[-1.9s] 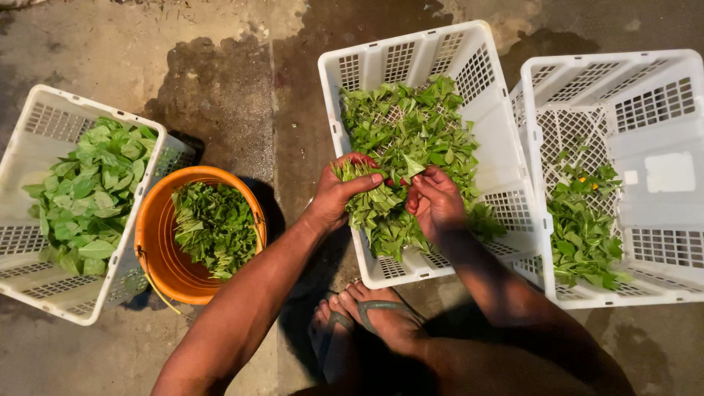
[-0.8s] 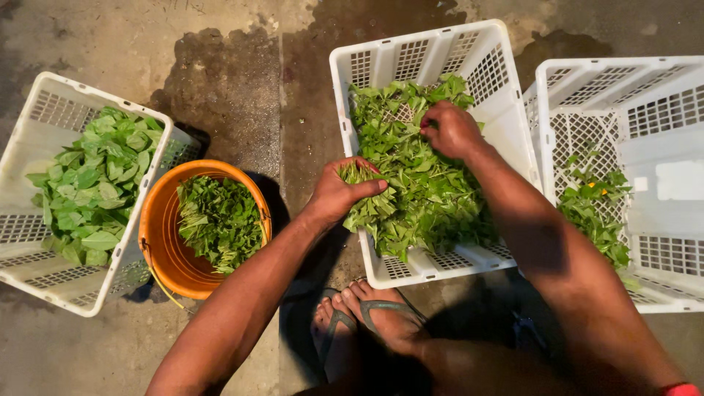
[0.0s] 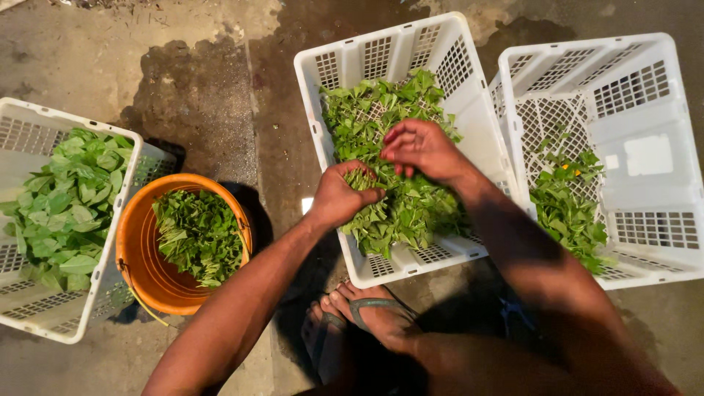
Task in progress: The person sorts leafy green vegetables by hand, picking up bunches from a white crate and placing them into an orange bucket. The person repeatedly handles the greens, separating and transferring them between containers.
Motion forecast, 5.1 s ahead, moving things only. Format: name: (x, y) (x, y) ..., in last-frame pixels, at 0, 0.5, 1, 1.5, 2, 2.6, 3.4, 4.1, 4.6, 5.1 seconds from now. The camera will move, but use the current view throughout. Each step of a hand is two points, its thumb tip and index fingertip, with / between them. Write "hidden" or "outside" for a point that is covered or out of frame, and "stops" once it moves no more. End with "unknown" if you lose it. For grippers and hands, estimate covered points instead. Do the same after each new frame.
bunch of leafy green sprigs: (366, 198) (353, 186) (364, 187) (370, 189) (367, 187) (360, 190) (373, 201) (358, 210) (353, 207) (348, 199)
left hand: (383, 193)/(376, 182) (366, 173)/(360, 161) (380, 181)/(383, 146) (383, 184)/(383, 162) (378, 182)/(374, 167) (371, 177)/(367, 162) (389, 208)/(387, 159) (372, 200)/(372, 181) (367, 199)/(366, 180) (358, 188)/(361, 176)
right hand: (391, 155)/(386, 140) (403, 127)/(402, 122) (430, 162)/(424, 152) (416, 170)/(407, 147) (403, 171)/(405, 148) (411, 164)/(411, 154) (391, 193)/(389, 185) (396, 108)/(409, 103) (397, 117)/(399, 110) (429, 122)/(419, 108)

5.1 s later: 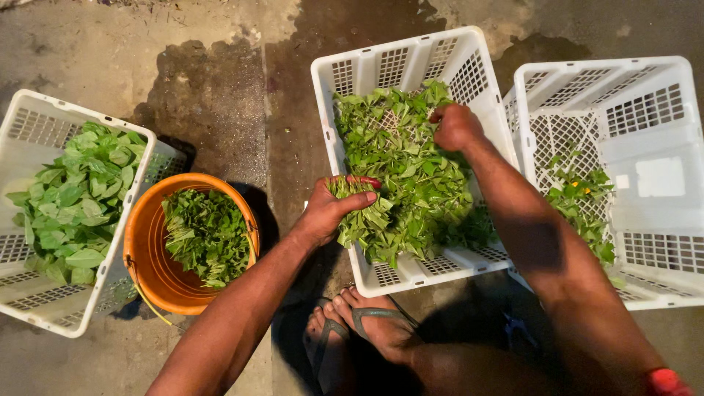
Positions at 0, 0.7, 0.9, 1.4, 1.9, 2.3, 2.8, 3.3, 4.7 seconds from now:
bunch of leafy green sprigs: (360, 209) (360, 205) (363, 199) (381, 219) (381, 224) (384, 213) (357, 205) (353, 205) (369, 206)
left hand: (371, 198)/(374, 186) (372, 191)/(369, 180) (373, 185)/(370, 174) (401, 216)/(396, 199) (399, 224)/(393, 210) (403, 214)/(390, 179) (374, 196)/(370, 169) (367, 197)/(364, 172) (382, 196)/(380, 175)
right hand: (442, 135)/(432, 121) (425, 125)/(424, 121) (441, 135)/(438, 131) (413, 208)/(407, 205) (415, 203)/(416, 194) (402, 198)/(401, 193) (441, 96)/(423, 77) (435, 124)/(435, 116) (466, 187)/(464, 182)

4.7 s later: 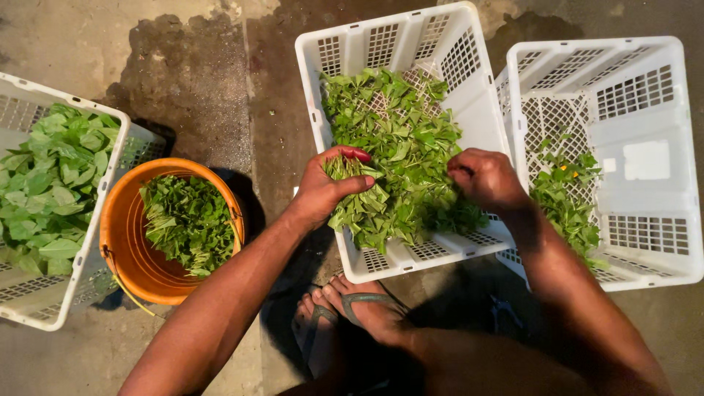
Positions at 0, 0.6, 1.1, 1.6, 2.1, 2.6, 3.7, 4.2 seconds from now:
bunch of leafy green sprigs: (356, 194) (361, 199) (360, 203) (380, 215) (367, 212) (346, 207) (373, 212) (377, 209)
left hand: (370, 183)/(367, 161) (378, 189)/(375, 168) (377, 194)/(374, 172) (398, 220)/(396, 177) (389, 217)/(381, 169) (360, 203)/(362, 176) (393, 209)/(384, 184) (391, 201)/(388, 175)
right hand: (455, 172)/(453, 168) (430, 186)/(432, 186) (431, 185)/(432, 183) (407, 212)/(404, 207) (391, 196)/(383, 189) (401, 113)/(387, 107) (395, 199)/(391, 190) (408, 176)/(417, 157)

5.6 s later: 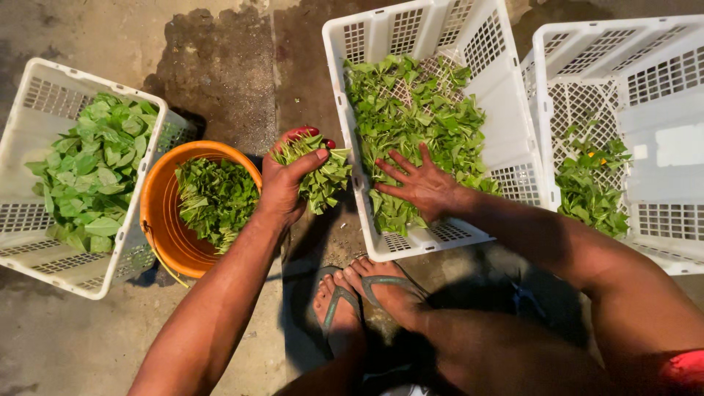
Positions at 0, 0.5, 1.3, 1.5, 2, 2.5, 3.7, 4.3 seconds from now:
bunch of leafy green sprigs: (317, 168) (325, 175) (328, 169) (332, 171) (331, 172) (345, 181) (374, 208) (362, 208)
left hand: (322, 155)/(315, 132) (333, 163)/(327, 140) (337, 157)/(331, 134) (341, 158)/(335, 135) (342, 160)/(334, 137) (357, 172)/(355, 143) (391, 208)/(390, 191) (377, 206)/(376, 189)
right hand: (424, 210)/(383, 186) (420, 210)/(384, 181) (460, 139)/(460, 96) (459, 150)/(469, 104) (450, 137)/(442, 125) (452, 150)/(454, 145) (415, 177)/(408, 172) (445, 128)/(435, 112)

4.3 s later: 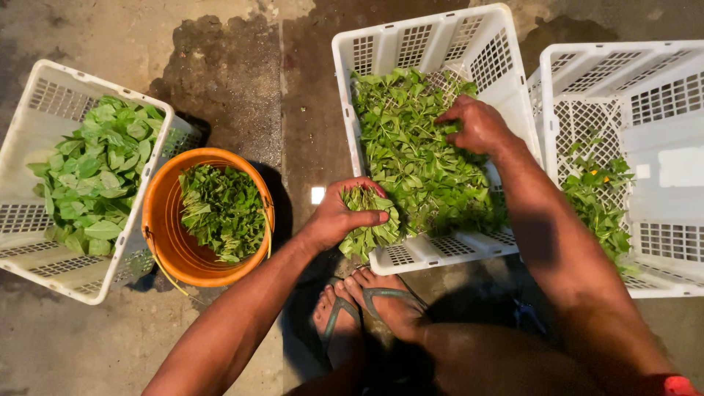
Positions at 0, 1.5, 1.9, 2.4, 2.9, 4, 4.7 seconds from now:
bunch of leafy green sprigs: (368, 219) (342, 191) (335, 189) (338, 189) (362, 190) (346, 176) (337, 174)
left hand: (384, 218)/(382, 200) (349, 182)/(348, 166) (342, 178)/(341, 162) (346, 178)/(342, 161) (380, 187)/(378, 167) (362, 174)/(357, 137) (353, 172)/(350, 126)
right hand: (451, 140)/(441, 123) (427, 160)/(427, 141) (403, 180)/(401, 170) (437, 147)/(434, 141) (434, 166)/(429, 158) (427, 171)/(433, 166) (398, 155)/(389, 145)

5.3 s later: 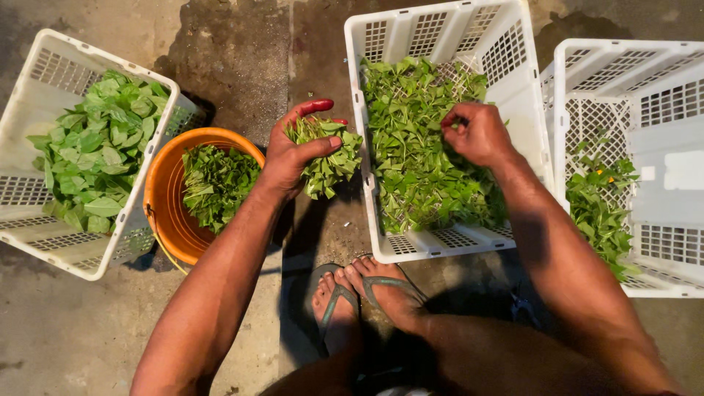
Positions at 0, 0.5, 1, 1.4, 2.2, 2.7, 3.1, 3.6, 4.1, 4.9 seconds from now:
bunch of leafy green sprigs: (327, 154) (325, 158) (325, 162) (367, 175) (356, 165) (336, 155) (334, 166) (332, 170) stops
left hand: (335, 144)/(330, 104) (335, 150)/(329, 111) (339, 153)/(333, 116) (383, 177)/(384, 154) (372, 162)/(376, 133) (341, 145)/(338, 124) (340, 161)/(340, 142) (340, 165)/(340, 147) (349, 172)/(349, 155) (346, 170)/(345, 151)
right hand: (447, 130)/(444, 127) (414, 160)/(401, 154) (415, 152)/(415, 148) (426, 154)/(424, 149) (380, 144)/(386, 128) (403, 164)/(410, 168) (425, 145)/(429, 145) (415, 156)/(408, 155) (407, 171)/(409, 170) (384, 185)/(391, 178)

